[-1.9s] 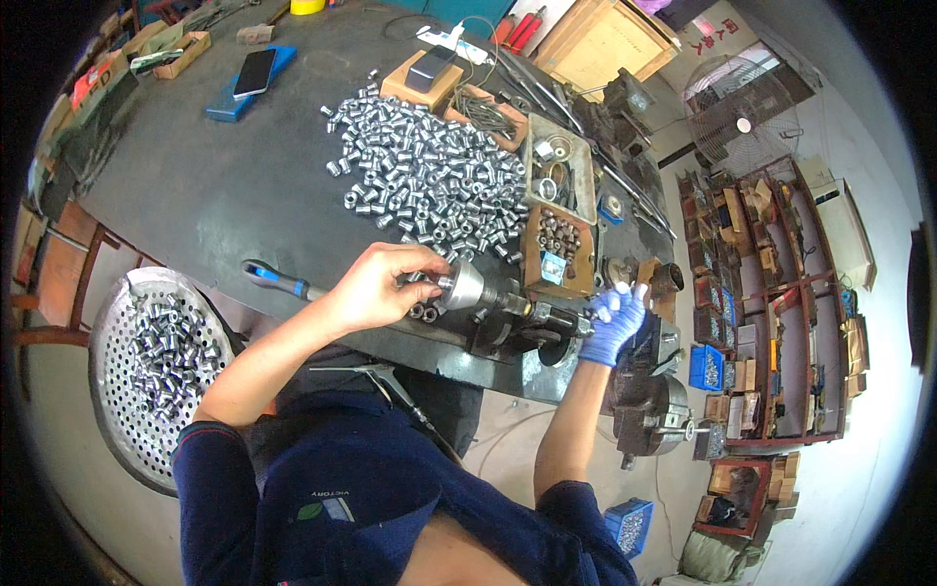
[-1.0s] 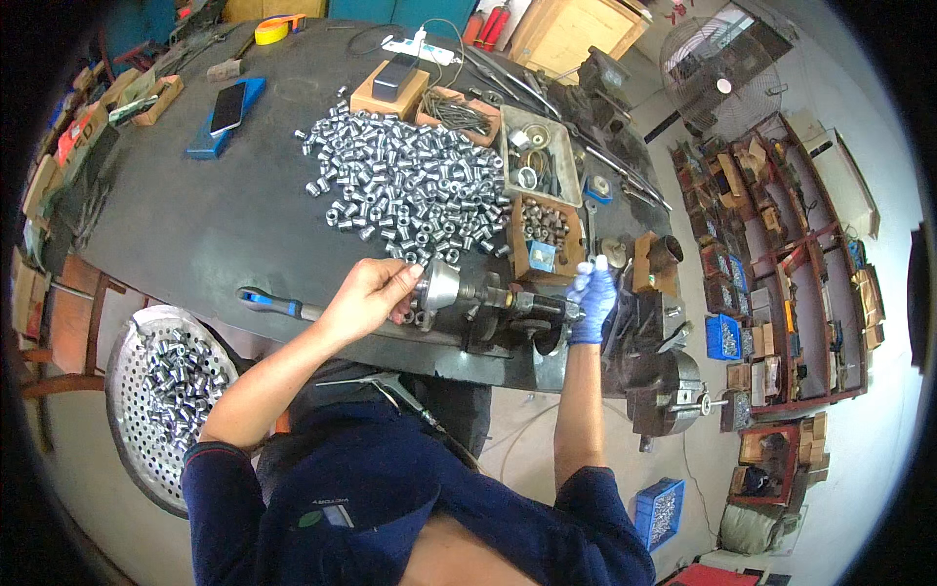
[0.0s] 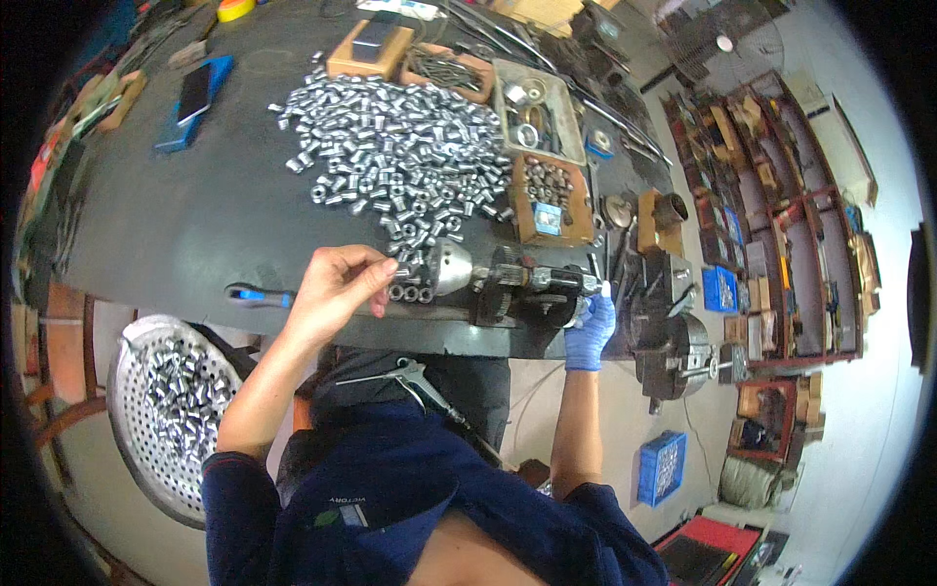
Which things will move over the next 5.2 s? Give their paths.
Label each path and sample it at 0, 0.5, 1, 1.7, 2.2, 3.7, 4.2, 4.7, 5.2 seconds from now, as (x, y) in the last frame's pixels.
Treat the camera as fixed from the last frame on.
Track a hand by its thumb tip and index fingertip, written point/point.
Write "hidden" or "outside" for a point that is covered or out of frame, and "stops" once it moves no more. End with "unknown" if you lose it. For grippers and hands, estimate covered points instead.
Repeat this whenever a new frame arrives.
tapping machine crank handle: (589, 297) (574, 302) (575, 307) (577, 309) (608, 300) (594, 329) (600, 260) (599, 330) (575, 309)
small steel fitting: (400, 271) (167, 417) hidden hidden hidden hidden hidden hidden hidden
small steel fitting: hidden hidden (380, 267) (421, 261) (421, 261) (421, 265) (250, 321) (158, 400) hidden
left hand: (388, 267)/(383, 286) (171, 414)/(160, 405) (373, 279)/(371, 261) (421, 271)/(428, 250) (414, 270)/(419, 247) (418, 252)/(420, 258) (244, 322)/(247, 319) (166, 396)/(155, 387) (388, 293)/(384, 278)
right hand: (607, 285)/(594, 291) (607, 284)/(586, 286) (608, 288)/(588, 291) (615, 288)/(593, 290) (669, 275)/(637, 279) (650, 305)/(625, 305) (639, 225)/(617, 230) (654, 311)/(630, 310) (610, 287)/(590, 291)

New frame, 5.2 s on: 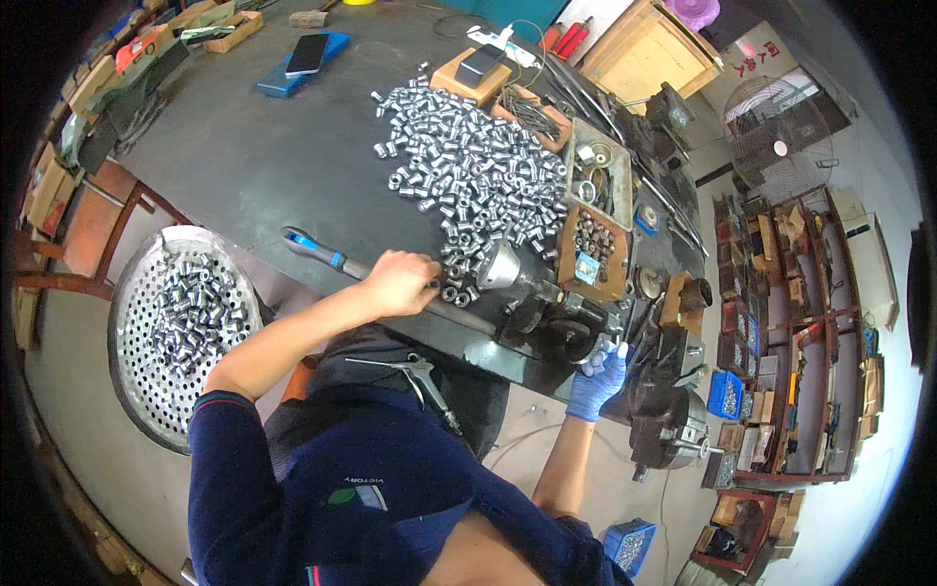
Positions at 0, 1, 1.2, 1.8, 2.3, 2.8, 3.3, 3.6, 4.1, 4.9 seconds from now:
tapping machine crank handle: (591, 359) (595, 360) (595, 358) (630, 349) (616, 312) (598, 350) (619, 304) (609, 335) (612, 377) (602, 378)
small steel fitting: (436, 283) (464, 250) (479, 259) stops
left hand: (431, 289)/(431, 275) (458, 262)/(466, 247) (473, 265)/(485, 255) (477, 266)/(486, 254) (486, 255)/(490, 254) (488, 253)/(481, 256) stops
right hand: (628, 347)/(609, 345) (629, 348)/(610, 344) (629, 348)/(610, 347) (687, 335)/(659, 331) (649, 293)/(631, 295) (618, 332)/(609, 329) (656, 286)/(638, 288) (624, 311)/(611, 313) (666, 359)/(642, 357) (650, 361)/(626, 360)

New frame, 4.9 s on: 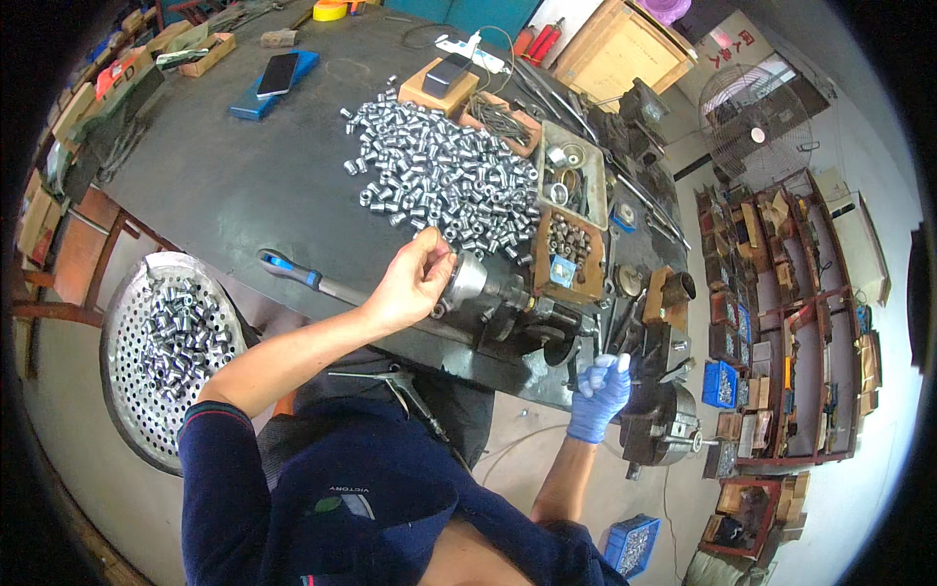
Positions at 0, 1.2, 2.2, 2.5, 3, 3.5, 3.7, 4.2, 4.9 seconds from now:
metal air blow gun: (400, 382) (400, 382) (400, 382) (400, 382) (416, 400) (369, 391) (365, 372) (362, 291) (311, 297)
tapping machine crank handle: (581, 379) (609, 304) (583, 360) (577, 367) (567, 372) (561, 378) stops
left hand: (455, 259)/(445, 262) (465, 249)/(465, 257) (226, 308)/(226, 296) (241, 339)/(238, 326) (395, 406)/(418, 401) (372, 402)/(377, 397) (367, 390)/(373, 382) (360, 379)/(353, 321) (338, 305)/(340, 292)
right hand: (631, 358)/(606, 359) (636, 276)/(620, 288) (618, 338)/(596, 339) (618, 343)/(605, 356) (610, 350)/(590, 351) (453, 433)/(447, 425) (411, 432)/(404, 439) (353, 423)/(370, 408) (331, 414)/(353, 398)

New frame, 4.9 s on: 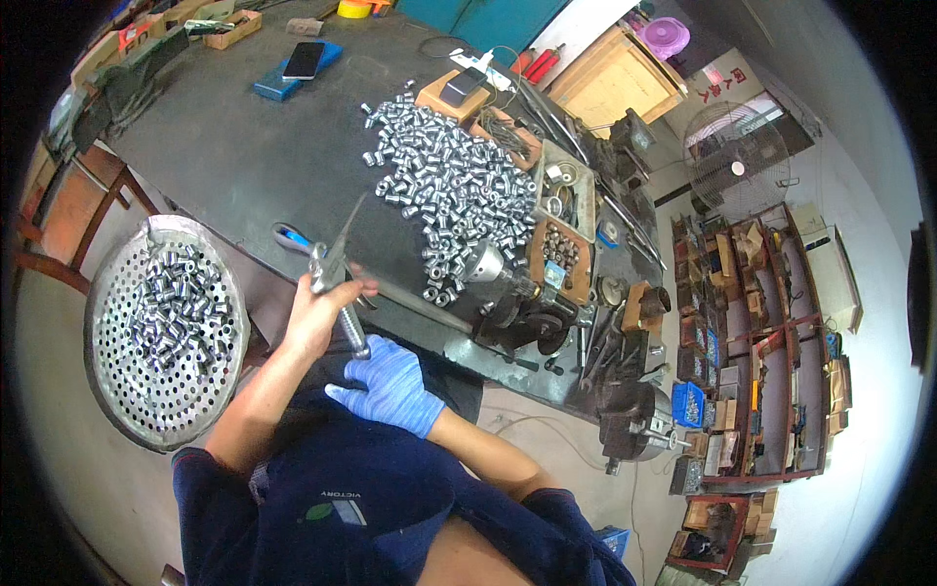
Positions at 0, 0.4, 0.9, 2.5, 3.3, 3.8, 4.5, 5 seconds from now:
metal air blow gun: (331, 272) (357, 324) (370, 321) (404, 378) (402, 370) stops
tapping machine crank handle: (553, 366) (553, 366) (571, 350) (559, 353) (559, 353) (568, 347) (565, 360) (572, 356)
small steel fitting: hidden hidden hidden hidden (415, 268) (458, 252) (469, 257) (466, 259)
left hand: (360, 280)/(361, 269) (384, 347)/(379, 337) (390, 350)/(386, 336) (386, 368)/(382, 358) (399, 280)/(403, 271) (457, 255)/(463, 246) (467, 266)/(473, 254) (469, 260)/(467, 263)
right hand: (339, 389)/(360, 376) (528, 396)/(522, 390) (595, 333)/(577, 328) (420, 417)/(418, 410) (582, 362)/(570, 357) (593, 333)/(576, 319) (601, 349)/(579, 344) (613, 354)/(588, 348)

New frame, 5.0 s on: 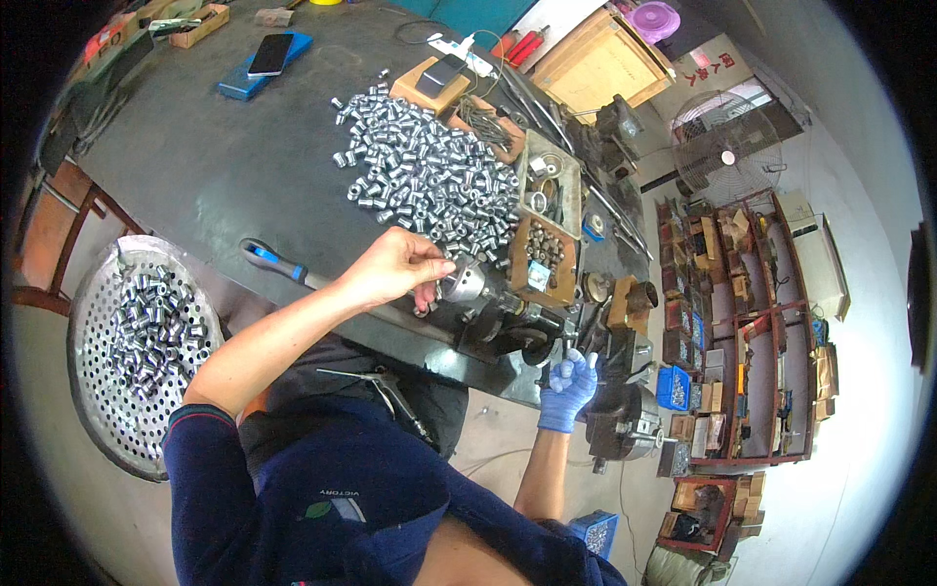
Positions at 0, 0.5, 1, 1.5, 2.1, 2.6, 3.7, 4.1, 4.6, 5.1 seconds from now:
tapping machine crank handle: (558, 366) (587, 332) (549, 356) (552, 371) (592, 343) (565, 315) (553, 353) (554, 353) (570, 375) (566, 315)
small steel fitting: (445, 272) (442, 271) (444, 274) (443, 272) (441, 268) (422, 269) hidden hidden hidden hidden
small steel fitting: hidden hidden hidden hidden hidden hidden (413, 277) (441, 273) stops
left hand: (448, 274)/(446, 276) (439, 276)/(444, 265) (444, 282)/(451, 269) (446, 272)/(444, 277) (446, 252)/(428, 284) (420, 263)/(414, 264) (414, 287)/(410, 277) (439, 274)/(448, 266) (440, 284)/(449, 268) (439, 286)/(450, 267)
right hand: (600, 357)/(574, 353) (637, 310)/(613, 309) (580, 343)/(561, 339) (588, 351)/(567, 348) (635, 331)/(613, 321) (583, 296)/(569, 298) (572, 337)/(562, 337) (574, 339)/(564, 338) (616, 357)/(590, 352) (594, 298)/(576, 295)

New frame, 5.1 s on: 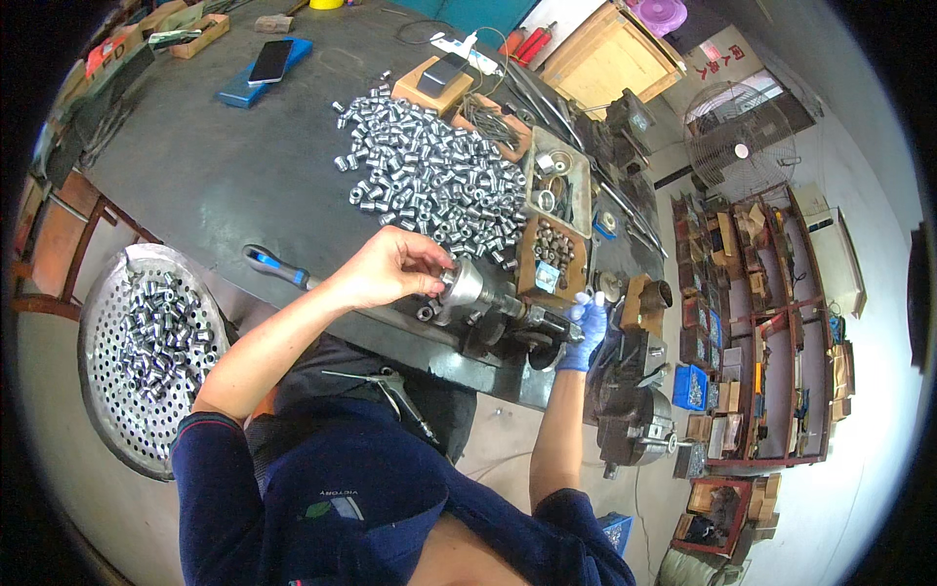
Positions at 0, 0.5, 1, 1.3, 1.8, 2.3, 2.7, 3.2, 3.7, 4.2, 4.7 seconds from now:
tapping machine crank handle: (575, 316) (573, 315) (564, 378) (575, 313) (562, 383) (558, 353) (561, 354) (558, 373) (590, 313) (558, 355) (596, 329)
small steel fitting: (445, 277) (446, 275) (442, 274) (417, 269) (173, 299) hidden hidden hidden hidden hidden hidden
small steel fitting: hidden hidden hidden hidden hidden (424, 288) (434, 273) stops
left hand: (438, 290)/(449, 271) (446, 278)/(449, 276) (440, 273)/(441, 274) (409, 265)/(408, 259) (180, 309)/(175, 292) (411, 299)/(413, 290) (429, 281)/(438, 263) (442, 283)/(452, 272) (442, 284)/(448, 271) (440, 283)/(446, 274) (447, 273)/(434, 291)
right hand: (606, 299)/(586, 295) (592, 295)/(576, 297) (608, 361)/(585, 355) (601, 292)/(588, 295) (606, 366)/(588, 365) (579, 336)/(569, 327) (579, 337)/(570, 329) (597, 355)/(575, 351) (631, 295)/(611, 293) (579, 331)/(568, 329) (645, 310)/(624, 305)

